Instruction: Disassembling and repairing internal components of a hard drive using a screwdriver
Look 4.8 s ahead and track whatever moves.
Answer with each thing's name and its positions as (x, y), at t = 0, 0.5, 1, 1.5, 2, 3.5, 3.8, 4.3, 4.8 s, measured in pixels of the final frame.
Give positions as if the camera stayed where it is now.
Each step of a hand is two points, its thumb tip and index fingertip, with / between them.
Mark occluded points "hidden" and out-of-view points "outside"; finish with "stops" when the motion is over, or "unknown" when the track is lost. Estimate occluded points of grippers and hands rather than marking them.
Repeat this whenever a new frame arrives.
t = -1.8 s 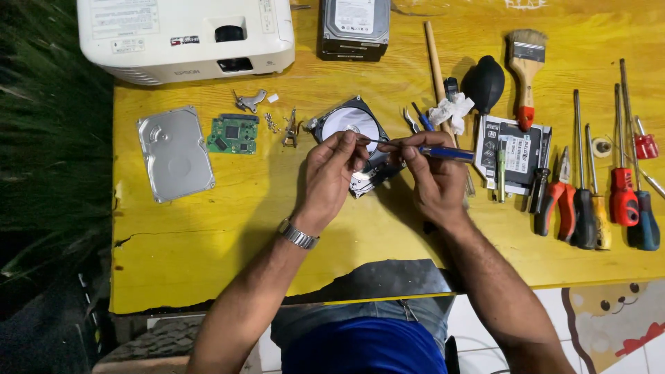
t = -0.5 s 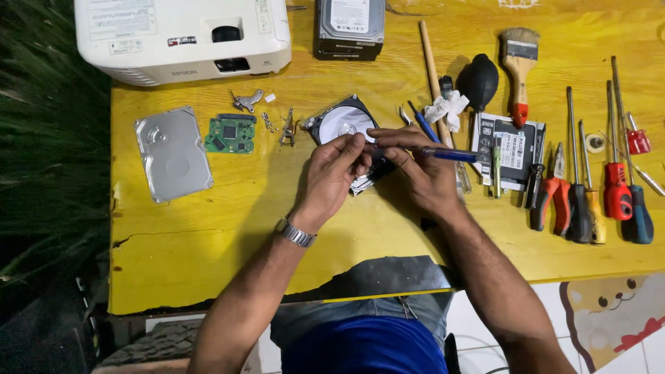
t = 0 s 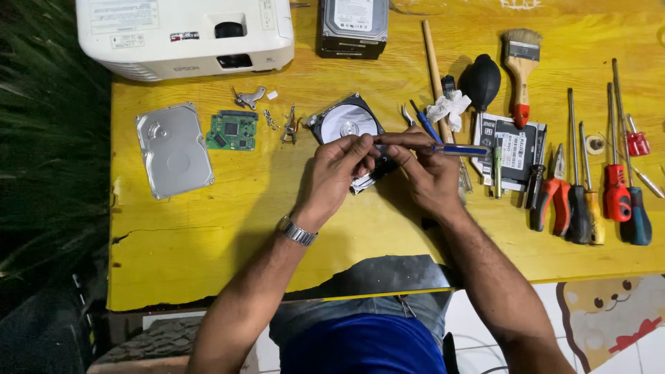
blue precision screwdriver: (442, 149) (402, 144) (400, 148) (395, 159) (384, 157) (391, 155) (379, 147) (373, 148) (368, 150)
left hand: (369, 135)/(377, 153) (362, 174)/(363, 168) (362, 176)/(363, 174) (360, 175)/(363, 173) (361, 161)/(363, 157) (360, 170)/(363, 166) (361, 173)/(356, 169) (355, 174)/(354, 172) (352, 176)/(353, 171)
right hand: (388, 149)/(382, 139) (380, 166)/(384, 164) (375, 168)/(386, 174) (375, 178)/(385, 178) (372, 175)/(378, 173) (381, 164)/(386, 145) (391, 148)/(384, 130) (375, 155)/(379, 142) (369, 155)/(369, 135)

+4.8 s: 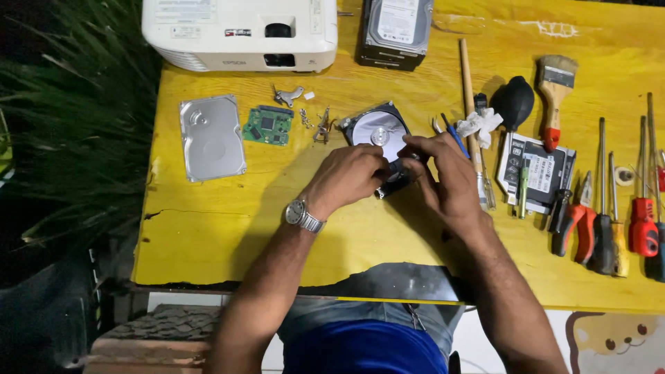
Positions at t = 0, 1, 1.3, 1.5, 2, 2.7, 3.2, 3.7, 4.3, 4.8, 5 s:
blue precision screwdriver: (403, 155) (426, 153) (424, 155) (423, 156) (437, 158) (468, 147) (462, 139) (459, 139) (448, 136) (432, 144) (436, 149)
left hand: (378, 180)/(379, 176) (308, 128)/(310, 124) (309, 128)/(312, 125) (307, 125)/(309, 124) (330, 113)/(333, 113) (392, 168)/(396, 165) (392, 153)/(395, 133) (392, 149)/(389, 120) (384, 140)/(384, 128) (371, 133)/(372, 122) (380, 137)/(381, 126)
right hand: (403, 160)/(406, 140) (427, 156)/(434, 139) (429, 158)/(436, 144) (429, 157)/(434, 144) (455, 151)/(453, 142) (502, 139)/(501, 128) (512, 134)/(514, 125) (507, 135)/(511, 126) (490, 140)/(497, 136) (458, 157)/(474, 156) (447, 157)/(475, 161)

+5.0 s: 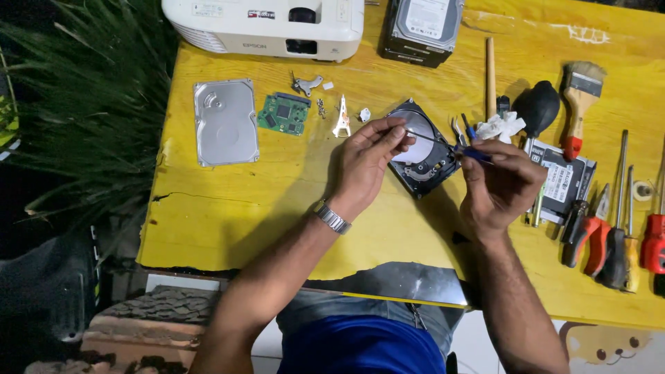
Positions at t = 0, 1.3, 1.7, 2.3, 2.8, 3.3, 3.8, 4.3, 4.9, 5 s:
blue precision screwdriver: (460, 150) (491, 160) (492, 150) (446, 147) (439, 153) (423, 155) (430, 155) (420, 158) hidden hidden
left hand: (400, 133)/(402, 122) (419, 150)/(415, 134) (426, 153)/(417, 139) (408, 136)/(407, 136) (409, 137)/(407, 136) (435, 163)/(436, 145) (430, 165)/(436, 152) (410, 172)/(411, 168) (401, 165)/(408, 171) (404, 166)/(410, 171)
right hand: (470, 159)/(501, 165) (440, 155)/(435, 149) (441, 152)/(435, 151) (418, 167)/(426, 175) (413, 170)/(415, 169) (421, 180)/(422, 170) (438, 165)/(433, 156) (415, 145)/(445, 152) (428, 164)/(419, 142) (420, 160)/(422, 148)

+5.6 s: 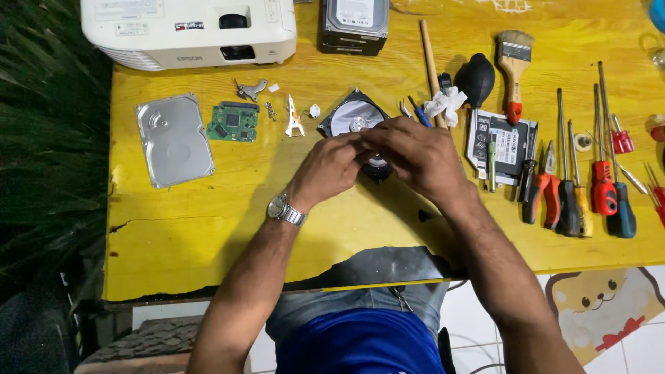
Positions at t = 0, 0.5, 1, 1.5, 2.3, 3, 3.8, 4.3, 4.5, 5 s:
blue precision screwdriver: hidden hidden (418, 130) (417, 107) stops
open hard drive with exposed platter: (365, 134) (365, 134) (366, 132) (367, 136) (352, 133) (345, 129) stops
metal actuator arm with orange ribbon cable: (294, 119) (294, 119) (294, 119) (294, 119) (283, 112) (288, 119) (293, 126) (291, 122) (289, 116) (285, 105)
left hand: (358, 158)/(367, 156) (370, 171)/(373, 150) (371, 168)/(378, 133) (329, 117)/(332, 113) (314, 128)/(312, 142) (271, 111)/(271, 96) (307, 134)/(291, 110) (305, 132)/(279, 99) (301, 131)/(278, 100) (293, 121)/(275, 93)
right hand: (373, 144)/(359, 134) (381, 142)/(366, 130) (432, 123)/(437, 114) (414, 133)/(417, 123) (390, 170)/(392, 150) (379, 166)/(384, 145) (320, 116)/(320, 96) (306, 114)/(304, 94) (303, 114)/(301, 93) (306, 106)/(307, 87)

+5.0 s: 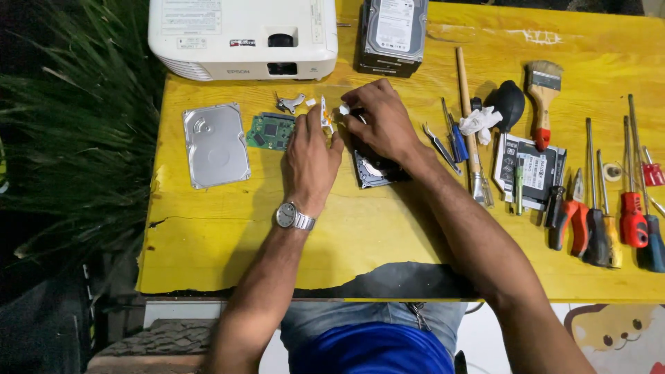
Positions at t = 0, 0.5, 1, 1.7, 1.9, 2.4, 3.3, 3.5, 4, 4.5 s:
metal actuator arm with orange ribbon cable: (326, 118) (386, 153) (382, 169) (377, 167) stops
left hand: (332, 134)/(318, 106) (384, 167)/(389, 139) (377, 182)/(381, 161) (375, 181)/(370, 157) (376, 181)/(369, 154) (374, 180)/(368, 146) (372, 180)/(369, 142) (372, 179)/(371, 140) (374, 176)/(376, 147) (374, 175)/(377, 152)
right hand: (344, 120)/(346, 102) (405, 156)/(408, 138) (404, 175)/(407, 159) (401, 163)/(402, 150) (395, 158)/(393, 150) (393, 159)/(391, 155) (393, 154)/(389, 151) (395, 152)/(389, 148) (399, 144)/(391, 146) (399, 144)/(395, 148)

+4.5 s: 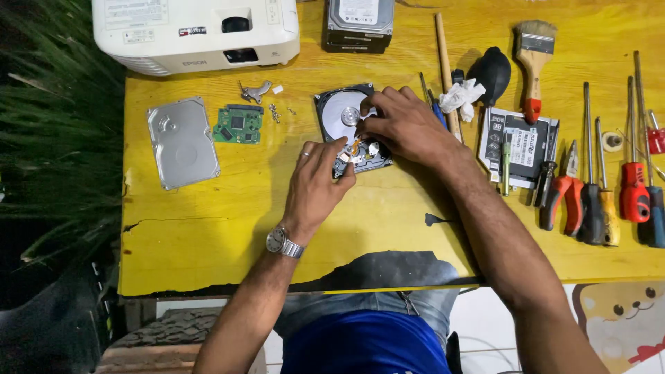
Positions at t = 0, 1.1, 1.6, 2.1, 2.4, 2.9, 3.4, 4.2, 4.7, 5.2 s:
left hand: (347, 163)/(347, 140) (347, 164)/(348, 140) (349, 164)/(348, 157) (349, 163)/(348, 154) stops
right hand: (373, 129)/(368, 134) (373, 141)/(372, 136) (367, 139)/(370, 138) (368, 141)/(374, 138) (370, 142)/(375, 138) (378, 138)/(382, 132) (358, 150)/(365, 146) (376, 129)/(382, 126) (433, 116)/(440, 108) (436, 116)/(444, 108)

